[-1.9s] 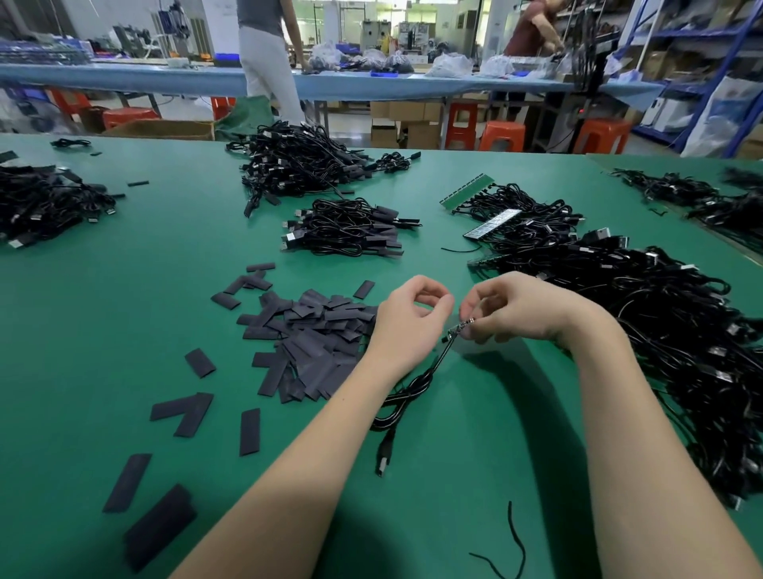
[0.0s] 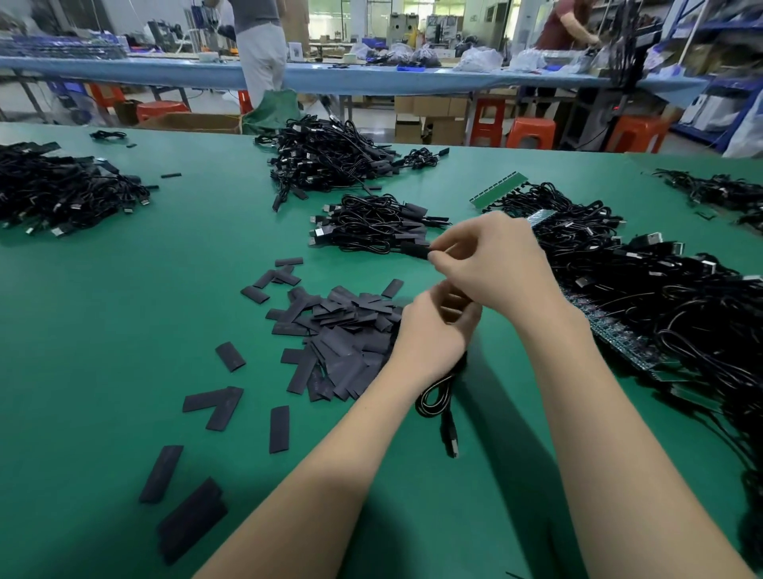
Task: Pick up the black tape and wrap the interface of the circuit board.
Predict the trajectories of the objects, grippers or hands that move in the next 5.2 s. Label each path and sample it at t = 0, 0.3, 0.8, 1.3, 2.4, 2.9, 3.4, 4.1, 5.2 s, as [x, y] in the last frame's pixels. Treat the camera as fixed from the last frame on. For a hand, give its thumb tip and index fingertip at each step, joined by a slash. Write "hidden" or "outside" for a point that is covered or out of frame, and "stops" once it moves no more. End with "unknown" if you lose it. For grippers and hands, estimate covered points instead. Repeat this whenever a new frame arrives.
black coiled USB cable with small circuit board: [438, 392] [446, 383] [442, 380] [442, 384] [426, 397] [421, 400] [430, 383] [442, 381] [443, 379]
flat black tape sleeve: [415, 249] [475, 245] [491, 289] [496, 283] [520, 273] [521, 287] [503, 286] stops
left hand: [473, 309]/[471, 303] [481, 302]/[483, 299] [473, 301]/[471, 295] [472, 301]/[484, 295] [489, 317]/[483, 305] [495, 328]/[484, 314] [489, 306]/[474, 301] [491, 312]/[488, 304] [492, 312]/[488, 305]
right hand: [431, 251]/[429, 256] [489, 250]/[490, 252] [501, 291]/[500, 283] [492, 291]/[495, 276] [520, 274]/[511, 263] [523, 289]/[513, 278] [505, 288]/[490, 280] [502, 279]/[496, 281] [502, 281]/[493, 285]

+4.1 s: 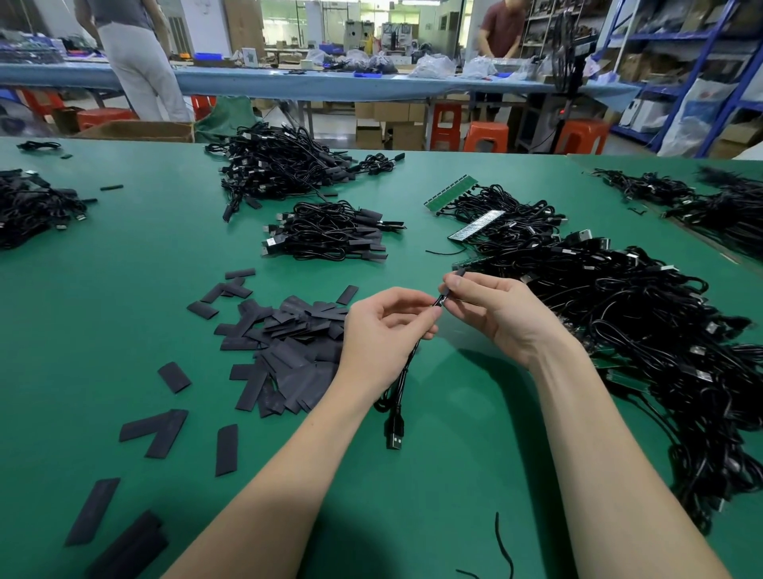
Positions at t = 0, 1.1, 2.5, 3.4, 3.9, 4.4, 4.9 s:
black coiled USB cable with small circuit board: [397, 384] [397, 383] [397, 380] [396, 380] [395, 379] [417, 306] [360, 235]
flat black tape sleeve: [452, 283] [453, 288] [442, 289] [432, 285] [431, 288] [460, 255] [404, 242]
left hand: [440, 313]/[436, 306] [440, 313]/[436, 307] [439, 310]/[429, 302] [431, 306]/[420, 301] [429, 308]/[417, 303] [429, 304]/[432, 287] [359, 240]/[368, 227]
right hand: [448, 281]/[443, 283] [447, 283]/[439, 287] [445, 280]/[436, 261] [430, 278]/[434, 262] [428, 280]/[430, 268] [478, 252]/[476, 257] [434, 279]/[425, 295]

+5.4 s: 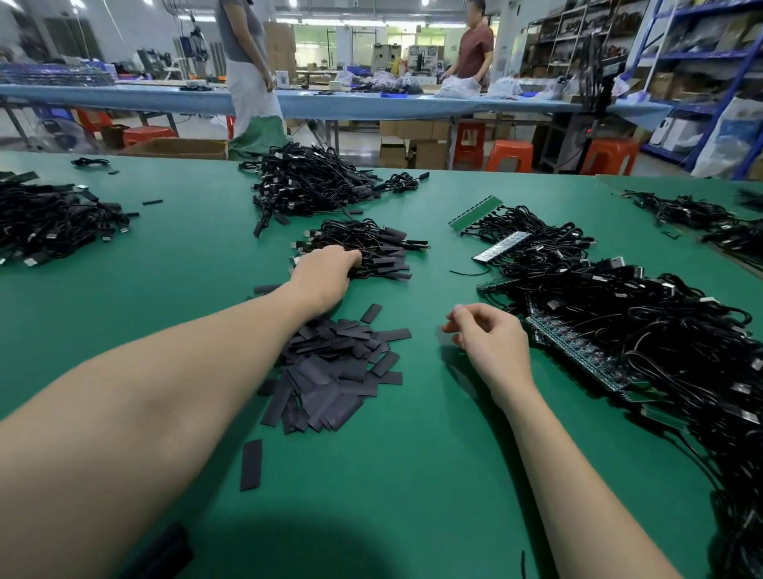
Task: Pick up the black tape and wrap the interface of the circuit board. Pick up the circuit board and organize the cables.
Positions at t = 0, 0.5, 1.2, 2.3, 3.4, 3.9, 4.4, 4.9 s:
green circuit board strip with attached black cables: hidden hidden hidden [571, 335] [609, 327] [625, 299] [580, 291] [575, 291]
left hand: [345, 273]/[356, 261] [381, 271]/[369, 271] [492, 322]/[478, 346] [541, 338]/[533, 355] [579, 308]/[566, 307] [593, 269]/[594, 264] [539, 257]/[540, 255] [525, 255]/[524, 254]
right hand: [456, 307]/[445, 322] [457, 309]/[445, 324] [498, 314]/[486, 326] [583, 337]/[565, 313] [651, 279]/[619, 278] [690, 266]/[644, 252] [598, 262]/[586, 248] [610, 307]/[598, 267]

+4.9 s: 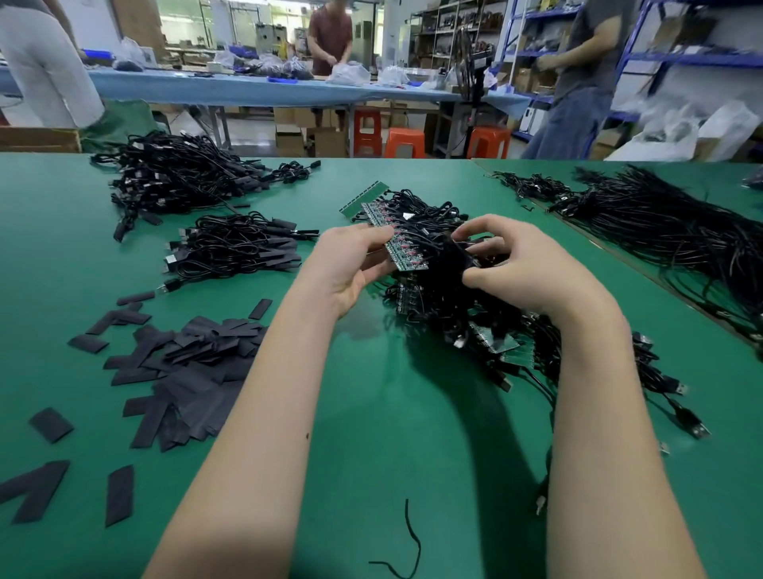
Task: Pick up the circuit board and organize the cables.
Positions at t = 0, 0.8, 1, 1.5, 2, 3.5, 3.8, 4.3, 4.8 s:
green circuit board strip with attached black cables: [436, 263] [414, 264] [407, 265] [341, 349] [335, 379] [338, 381] [340, 385] stops
black coiled USB cable with small circuit board: hidden hidden hidden [425, 327] [410, 364] [405, 358] [400, 364] [399, 366] [399, 359]
left hand: [393, 234]/[392, 233] [373, 223]/[386, 227] [360, 219]/[377, 220] [339, 287]/[375, 294] [323, 330]/[310, 336] [345, 263]/[321, 311] [346, 249]/[324, 308] [354, 254]/[329, 307] [361, 255]/[353, 316]
right hand: [462, 273]/[449, 239] [469, 221]/[451, 231] [453, 204]/[415, 233] [395, 257]/[336, 306] [407, 269]/[398, 300] [356, 304]/[356, 303] [352, 294]/[353, 300] [359, 305]/[358, 305] [369, 293]/[369, 293]

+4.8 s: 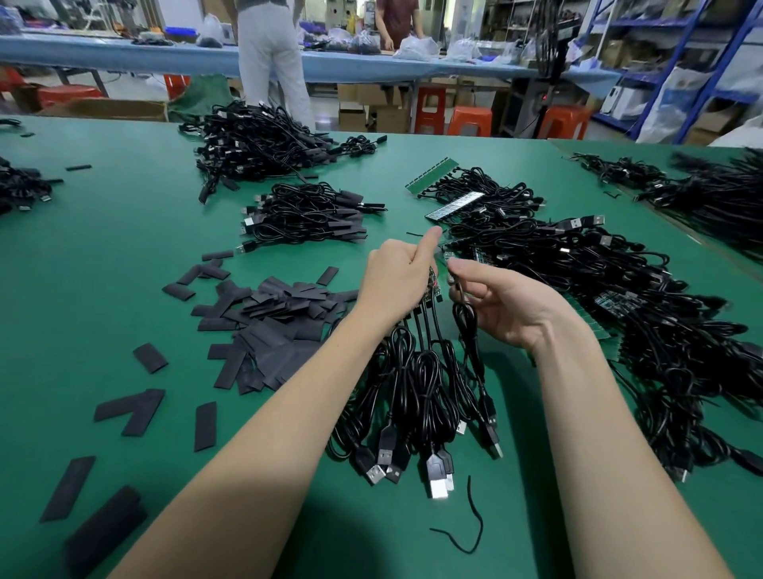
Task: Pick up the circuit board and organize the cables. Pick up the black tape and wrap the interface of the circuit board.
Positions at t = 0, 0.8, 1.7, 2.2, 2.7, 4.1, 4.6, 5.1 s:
green circuit board strip with attached black cables: [408, 361] [405, 378] stops
black coiled USB cable with small circuit board: [469, 337] [432, 291] [424, 306] [422, 311] [420, 316] [402, 307] stops
flat black tape sleeve: hidden hidden hidden hidden [315, 278] [427, 247] [439, 229] [444, 221]
left hand: [436, 227]/[421, 289] [382, 244]/[398, 277] [417, 274]/[419, 270] unknown
right hand: [444, 266]/[442, 267] [419, 217]/[424, 222] [402, 214]/[401, 214] [330, 301]/[319, 288] [324, 254]/[309, 264] [415, 258]/[423, 244] [442, 230]/[444, 222] [441, 227]/[443, 216]

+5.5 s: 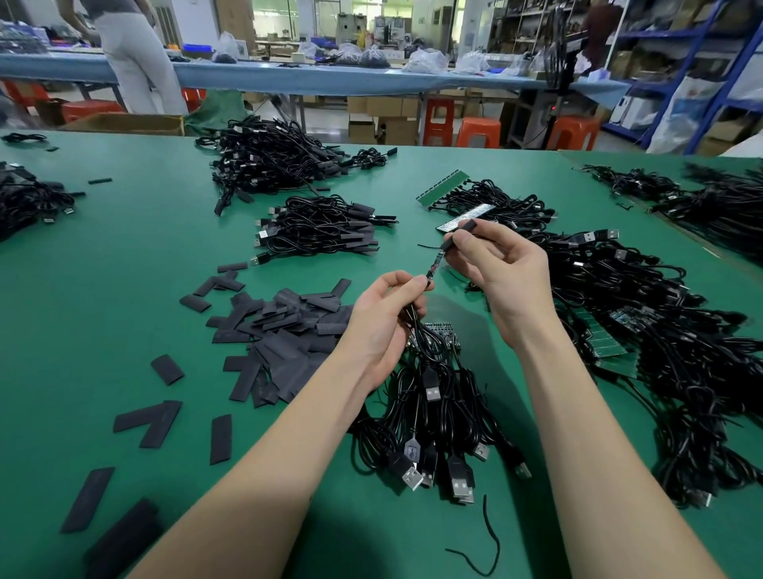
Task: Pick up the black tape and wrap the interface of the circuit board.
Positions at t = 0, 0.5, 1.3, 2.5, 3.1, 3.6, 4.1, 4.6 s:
black coiled USB cable with small circuit board: [414, 322] [415, 328] [409, 329] [399, 328] [395, 329] [395, 333] [399, 337] [402, 336]
flat black tape sleeve: [459, 234] [475, 245] [472, 261] [460, 261] [444, 269] [441, 269] [441, 268] [434, 265]
right hand: [456, 241]/[460, 233] [475, 249]/[472, 238] [476, 264]/[470, 246] [457, 268]/[454, 254] [445, 270]/[442, 260] [439, 273]/[434, 264] [435, 274]/[431, 264] [441, 260]/[437, 239]

